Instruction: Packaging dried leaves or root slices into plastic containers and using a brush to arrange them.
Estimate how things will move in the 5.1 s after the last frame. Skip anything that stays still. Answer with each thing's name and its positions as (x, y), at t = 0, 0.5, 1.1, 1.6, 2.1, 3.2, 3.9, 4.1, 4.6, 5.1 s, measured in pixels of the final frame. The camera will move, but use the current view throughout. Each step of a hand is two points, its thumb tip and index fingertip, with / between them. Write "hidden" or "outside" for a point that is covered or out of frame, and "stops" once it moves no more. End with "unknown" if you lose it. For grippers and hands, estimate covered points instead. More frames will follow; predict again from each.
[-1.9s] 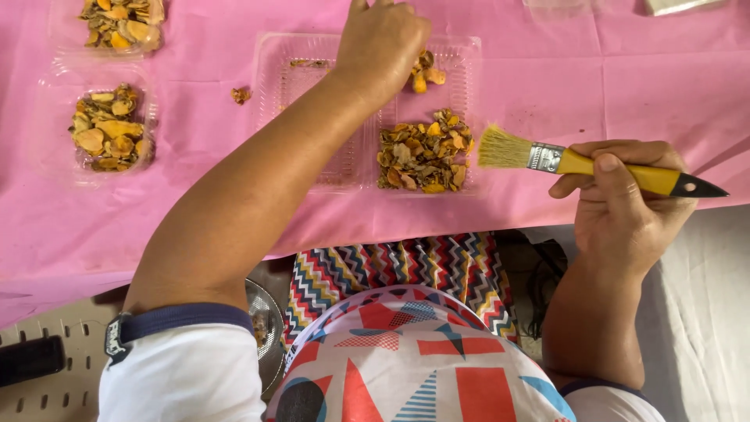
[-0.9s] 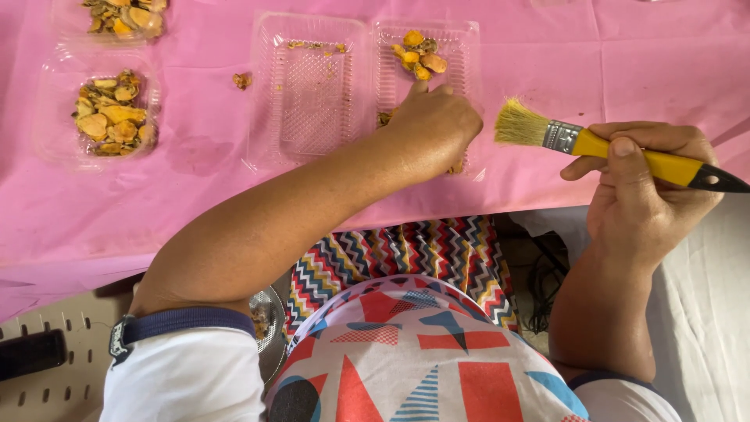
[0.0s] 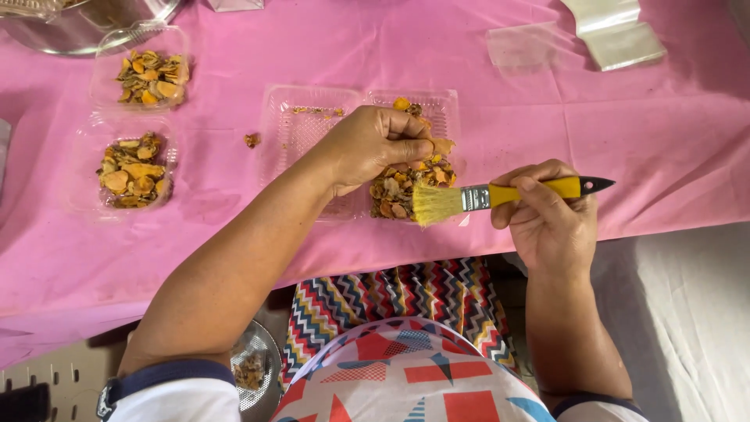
yellow-handled paintbrush: (516, 195) (559, 187) (573, 197) (579, 204) (553, 200) (554, 180) (555, 181) (560, 184) (557, 185) (575, 200)
dried orange root slice: (443, 145) (413, 109) hidden hidden hidden hidden hidden hidden hidden hidden
small dried root slice: hidden hidden hidden hidden hidden hidden (434, 28) (435, 33) (423, 86) hidden
left hand: (431, 149)/(434, 144) (406, 110)/(407, 110) (407, 154)/(387, 133) (437, 188)/(428, 183) (402, 155)/(411, 162) (402, 138)/(396, 149) (428, 41)/(417, 44) (424, 42)/(417, 36) (423, 86)/(399, 93) (402, 155)/(407, 173)
right hand: (532, 176)/(527, 179) (564, 182)/(566, 186) (580, 187)/(580, 194) (585, 193)/(586, 198) (557, 194)/(561, 194) (564, 171)/(564, 177) (561, 176)/(558, 182) (567, 178)/(563, 186) (565, 177)/(566, 183) (586, 196)/(586, 197)

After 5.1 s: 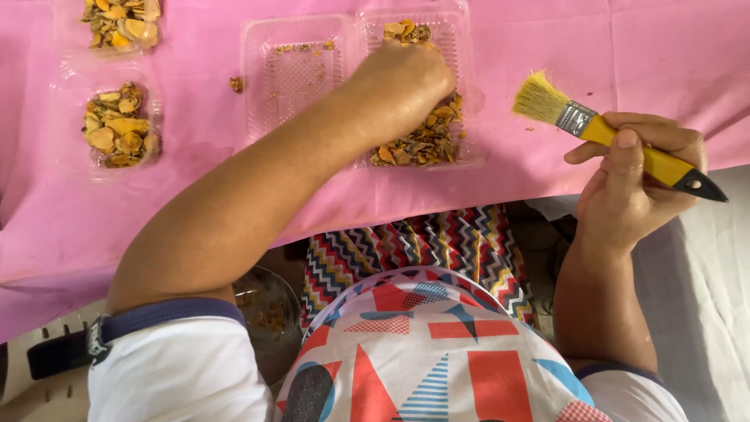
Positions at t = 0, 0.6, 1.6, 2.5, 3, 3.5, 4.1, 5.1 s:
yellow-handled paintbrush: (615, 137) (594, 155) (570, 110) (636, 115) (624, 121) (553, 129) (640, 91) (632, 113)
long dried orange root slice: hidden hidden (454, 103) (392, 13) (386, 21) (386, 21) hidden hidden
small dried root slice: hidden hidden hidden hidden hidden (441, 96) (392, 67) hidden
left hand: (408, 92)/(414, 113) (410, 96)/(425, 113) (448, 103)/(449, 107) (414, 80)/(410, 88) (391, 99)/(414, 104) (428, 100)/(451, 93) (412, 55)/(407, 57) (379, 130)/(395, 145)
right hand: (631, 132)/(630, 133) (601, 146)/(600, 152) (596, 101)/(601, 105) (668, 114)/(668, 120) (656, 118)/(654, 127) (566, 127)/(571, 121) (679, 92)/(671, 104) (670, 106)/(674, 111)

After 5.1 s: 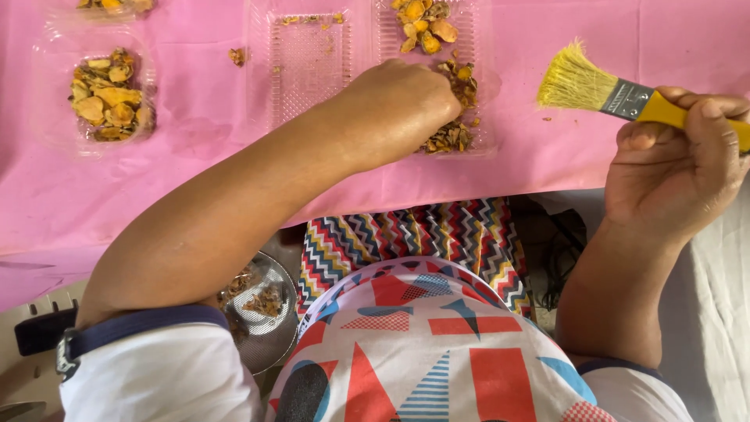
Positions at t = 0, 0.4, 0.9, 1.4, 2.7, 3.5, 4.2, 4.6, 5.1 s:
yellow-handled paintbrush: (662, 110) (642, 108) (637, 116) (631, 120) (581, 107) (620, 125) (566, 117) (556, 108) (550, 110)
open clear clamshell container with root slices: (369, 73) (369, 73) (369, 73) (369, 73) (369, 73) (369, 73) (370, 81) (371, 83) (365, 89)
left hand: (391, 115)/(408, 133) (425, 113)/(420, 134) (423, 119)/(426, 133) (424, 111)/(417, 130) (449, 32)/(449, 26) (413, 65)/(437, 77) (456, 105)/(460, 112) (443, 111)/(457, 121) (440, 114)/(454, 130)
right hand: (704, 105)/(708, 110) (676, 106)/(675, 113) (669, 112)/(672, 123) (661, 114)/(663, 123) (596, 94)/(590, 96) (635, 113)/(634, 122) (570, 110)/(575, 113) (560, 103)/(565, 105) (553, 107)/(557, 108)

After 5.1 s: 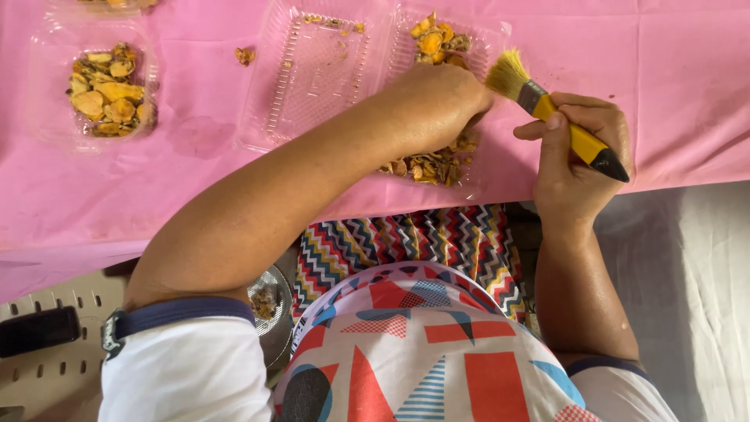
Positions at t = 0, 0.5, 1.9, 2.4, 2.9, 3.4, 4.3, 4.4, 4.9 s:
yellow-handled paintbrush: (557, 117) (551, 117) (535, 164) (576, 133) (525, 135) (546, 117) (544, 139) (537, 135) (544, 139)
dried orange root slice: hidden hidden hidden (442, 86) (423, 60) (405, 34) stops
left hand: (444, 119)/(459, 134) (431, 126)/(448, 146) (424, 123)/(432, 127) (434, 89)/(445, 89) (389, 32)/(393, 50) (445, 94)/(434, 90) (421, 146)/(438, 146) (421, 136)/(431, 150) (407, 140)/(426, 144)
right hand: (560, 115)/(564, 115) (553, 116)/(556, 117) (535, 165)/(541, 158) (582, 128)/(587, 128) (520, 137)/(523, 132) (545, 117)/(549, 114) (536, 131)/(546, 132) (533, 130)/(538, 133) (537, 133)/(545, 135)

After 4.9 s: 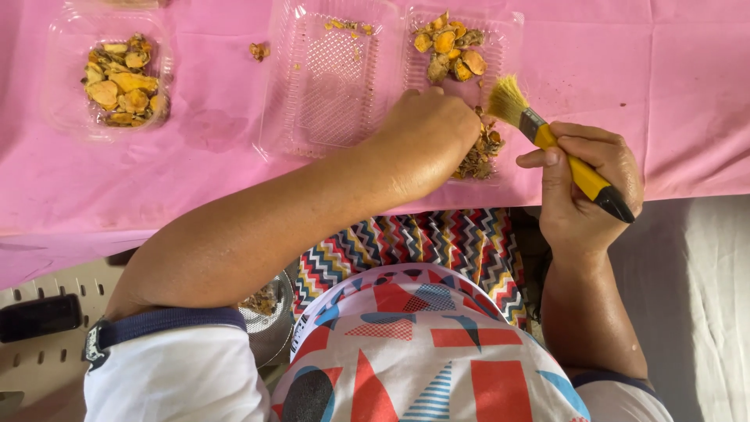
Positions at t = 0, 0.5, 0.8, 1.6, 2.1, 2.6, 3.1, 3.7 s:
yellow-handled paintbrush: (559, 149) (564, 152) (562, 153) (570, 173) (590, 148) (603, 124) (584, 140) (600, 138)
dried orange root slice: hidden hidden hidden (471, 109) (473, 82) (481, 83) (469, 75) (467, 88)
left hand: (418, 143)/(437, 148) (437, 145)/(448, 156) (455, 134)/(452, 146) (466, 114)/(468, 107) (468, 92)/(467, 82) (471, 98)/(479, 85) (460, 86)/(464, 76) (464, 88)/(465, 72)
right hand: (552, 143)/(560, 145) (559, 148)/(565, 148) (556, 147)/(561, 150) (575, 169)/(578, 171) (604, 142)/(603, 139) (627, 116)/(621, 123) (593, 129)/(594, 132) (614, 125)/(622, 122)

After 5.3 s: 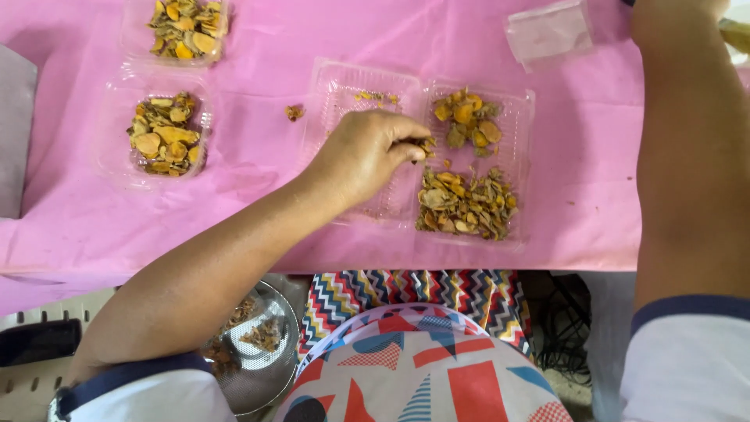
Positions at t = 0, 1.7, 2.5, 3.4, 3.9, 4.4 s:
yellow-handled paintbrush: hidden hidden (633, 155) (677, 213) (671, 221) (661, 224)
dried orange root slice: (427, 147) (424, 115) (493, 122) hidden hidden hidden
left hand: (423, 161)/(429, 145) (419, 126)/(425, 115) (484, 130)/(485, 118) (434, 119)/(446, 127) (483, 192)/(487, 198) (472, 193)/(477, 201)

